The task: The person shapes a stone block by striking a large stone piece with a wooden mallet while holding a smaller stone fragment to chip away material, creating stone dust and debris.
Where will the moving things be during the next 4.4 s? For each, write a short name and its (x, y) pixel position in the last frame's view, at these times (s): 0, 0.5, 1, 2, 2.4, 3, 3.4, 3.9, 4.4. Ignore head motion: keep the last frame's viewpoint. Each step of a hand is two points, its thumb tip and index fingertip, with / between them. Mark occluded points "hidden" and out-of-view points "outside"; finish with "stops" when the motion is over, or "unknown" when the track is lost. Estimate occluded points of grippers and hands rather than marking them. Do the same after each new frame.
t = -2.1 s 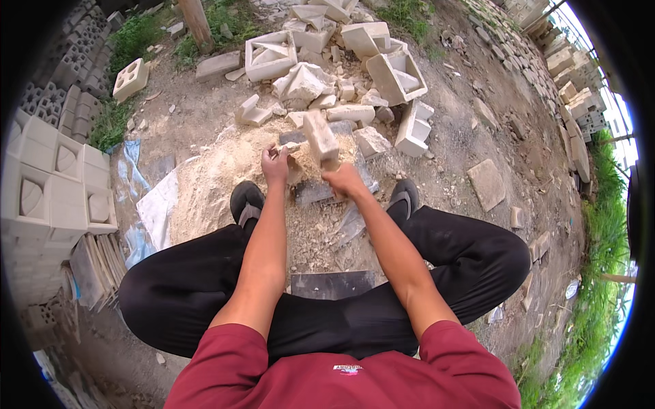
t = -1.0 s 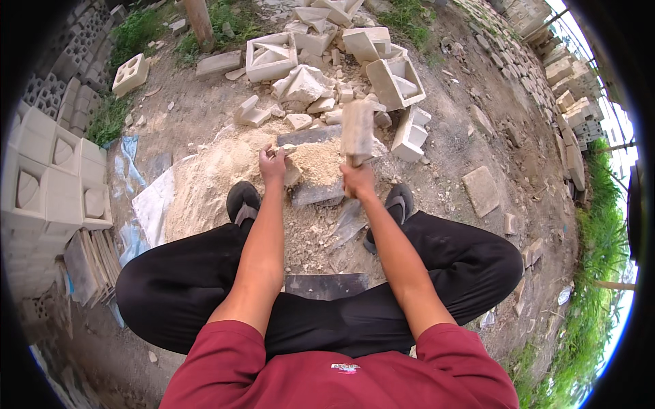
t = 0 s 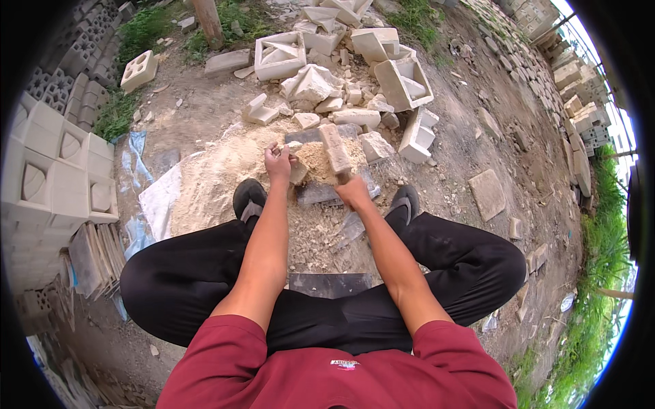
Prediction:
wooden mallet: (335, 151) (313, 157) (318, 150) (343, 128) (318, 142) (355, 125) (355, 122) (362, 145) (362, 148)
small stone fragment: (293, 146) (282, 146) (285, 148) (284, 148) (284, 149) (286, 148) (284, 150) (288, 146) (319, 156)
left hand: (286, 145)/(277, 142) (274, 146)/(267, 146) (273, 146)/(268, 146) (274, 147)/(268, 145) (274, 149)/(268, 147) (277, 146)/(271, 145) (274, 148)/(269, 147) (278, 144)/(273, 141) (324, 154)/(321, 144)
right hand: (336, 182)/(347, 185) (323, 194)/(333, 192) (327, 186)/(335, 187) (336, 168)/(341, 175) (322, 183)/(326, 186) (339, 167)/(343, 174) (342, 160)/(343, 168) (348, 176)/(351, 182) (347, 181)/(349, 186)

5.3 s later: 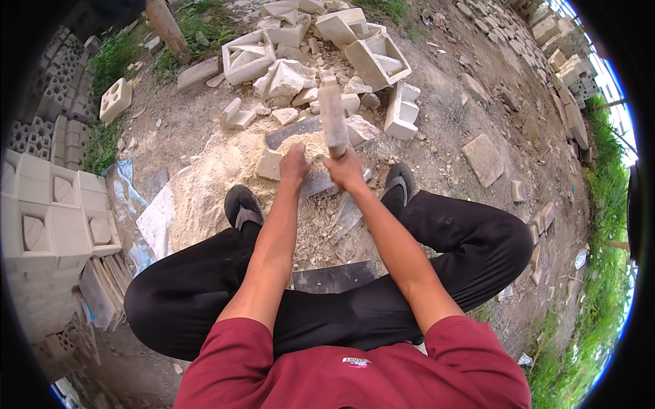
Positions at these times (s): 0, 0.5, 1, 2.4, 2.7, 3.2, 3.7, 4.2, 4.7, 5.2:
wooden mallet: (333, 117) (338, 129) (324, 142) (324, 140) (320, 113) (319, 111) (319, 109) (316, 121) (312, 135) (314, 141)
small stone fragment: (307, 155) (314, 151) hidden hidden (304, 157) (304, 159) (302, 155) (296, 153) (290, 151) (284, 148)
left hand: (308, 156)/(304, 151) (311, 155)/(312, 152) (307, 156)/(307, 151) (306, 157)/(309, 152) (300, 159)/(304, 152) (300, 161)/(301, 157) (295, 159)/(296, 154) (299, 158)/(298, 154) (303, 162)/(302, 160) (293, 145)/(285, 145)
right hand: (327, 163)/(333, 163) (333, 166)/(338, 169) (327, 174)/(339, 171) (327, 173)/(338, 173) (318, 157)/(324, 163) (315, 154)/(321, 162) (316, 155)/(319, 158) (315, 164)/(321, 168) (316, 170)/(324, 173) (318, 175)/(326, 177)

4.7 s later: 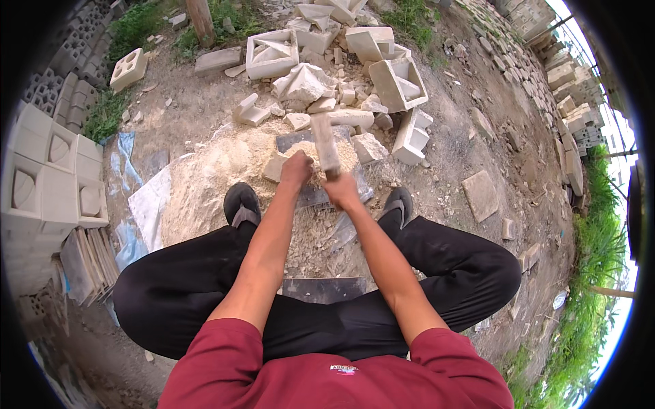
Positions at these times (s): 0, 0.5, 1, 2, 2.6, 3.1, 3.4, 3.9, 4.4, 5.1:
wooden mallet: (325, 145) (327, 151) (337, 152) (323, 127) (343, 138) (387, 122) (364, 157) (343, 164) (350, 163) (353, 167)
small stone fragment: (300, 156) (295, 152) (299, 150) (287, 151) (311, 103) (309, 103) (300, 149) (304, 143) (307, 138) hidden
left hand: (311, 170)/(310, 167) (304, 151)/(296, 149) (306, 151)/(297, 146) (292, 153)/(283, 148) (312, 108)/(299, 99) (311, 112)/(300, 101) (302, 160)/(292, 144) (304, 165)/(298, 156) (316, 145)/(304, 135) (320, 167)/(315, 162)
right hand: (322, 181)/(329, 184) (324, 185)/(330, 189) (331, 186)/(335, 191) (315, 171)/(318, 177) (346, 171)/(352, 172) (423, 146)/(422, 133) (387, 164)/(386, 155) (359, 171)/(365, 159) (373, 179)/(377, 172) (348, 194)/(353, 200)

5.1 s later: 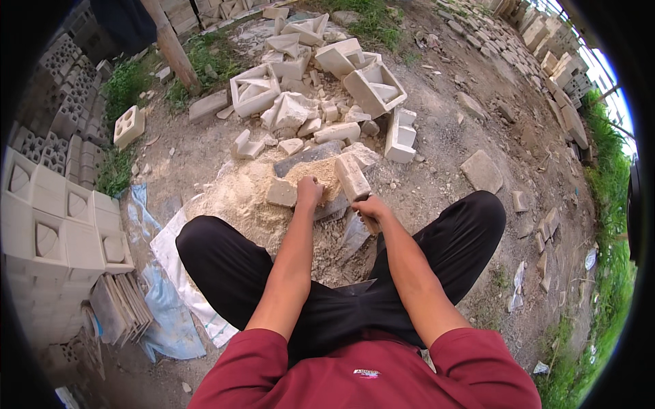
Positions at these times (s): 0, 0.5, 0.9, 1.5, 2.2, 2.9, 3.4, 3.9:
wooden mallet: (352, 179) (344, 169) (335, 177) (338, 162) (344, 167) (337, 148) (335, 158) (332, 150)
right hand: (352, 205)/(359, 210) (339, 196)/(344, 202) (332, 200)/(339, 200) (334, 195)/(341, 193) (339, 196)/(348, 202) (330, 181)/(335, 186) (333, 190)/(341, 192) (331, 183)/(339, 183)

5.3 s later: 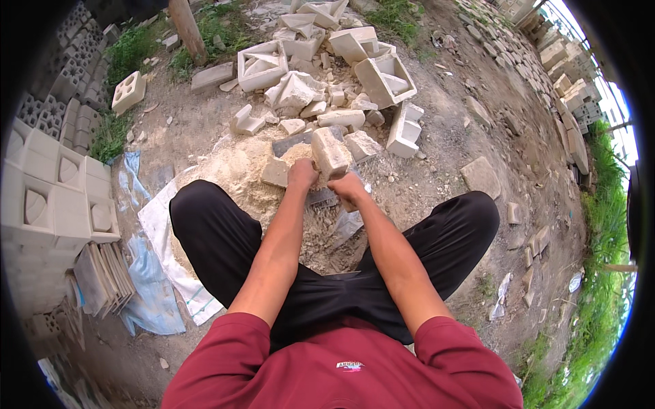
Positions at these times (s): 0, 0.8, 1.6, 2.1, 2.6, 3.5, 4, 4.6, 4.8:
wooden mallet: (331, 153) (320, 142) (336, 167) (332, 161) (331, 159) (313, 166) (340, 163) (349, 171) (348, 172)
small stone fragment: hidden (268, 71) (281, 96) (299, 86) (279, 82) (270, 79) (293, 109) (309, 166) (309, 176)
left hand: (311, 172)/(310, 168) (275, 81)/(270, 80) (270, 96)/(272, 99) (285, 82)/(286, 84) (257, 79)/(263, 83) (251, 75)/(258, 78) (282, 105)/(285, 104) (310, 163)/(309, 161) (312, 176)/(311, 173)
right hand: (326, 184)/(332, 185) (316, 177)/(322, 182) (330, 195)/(336, 198) (326, 189)/(330, 195) (324, 194)/(331, 202) (310, 198)/(320, 204) (336, 195)/(344, 200) (337, 207)/(342, 212) (338, 208)/(343, 211)

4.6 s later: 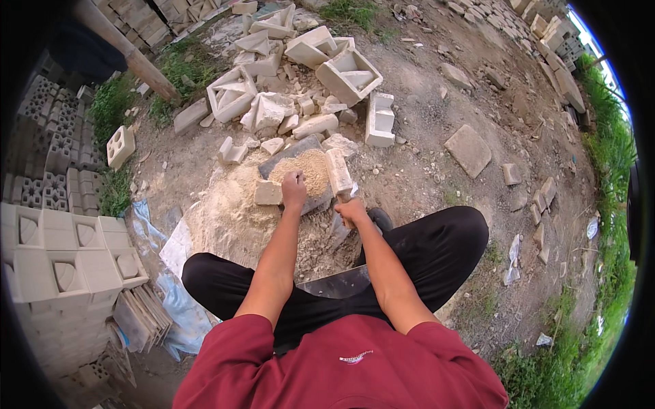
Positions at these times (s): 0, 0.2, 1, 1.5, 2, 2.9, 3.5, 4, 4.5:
wooden mallet: (340, 173) (339, 174) (340, 174) (314, 173) (315, 173) (310, 170) (312, 176) (334, 167) (323, 176)
left hand: (301, 174)/(301, 172) (307, 185)/(305, 182) (302, 189)/(298, 177) (251, 128)/(244, 117) (272, 149)/(261, 136) (265, 148)/(254, 139) (270, 149)/(261, 138) (277, 154)/(267, 142) (294, 162)/(289, 146)
right hand: (336, 208)/(341, 211) (336, 209)/(342, 211) (336, 207)/(341, 210) (316, 207)/(325, 212) (318, 205)/(323, 210) (312, 202)/(318, 207) (317, 205)/(322, 209) (325, 198)/(329, 203) (319, 205)/(326, 205)

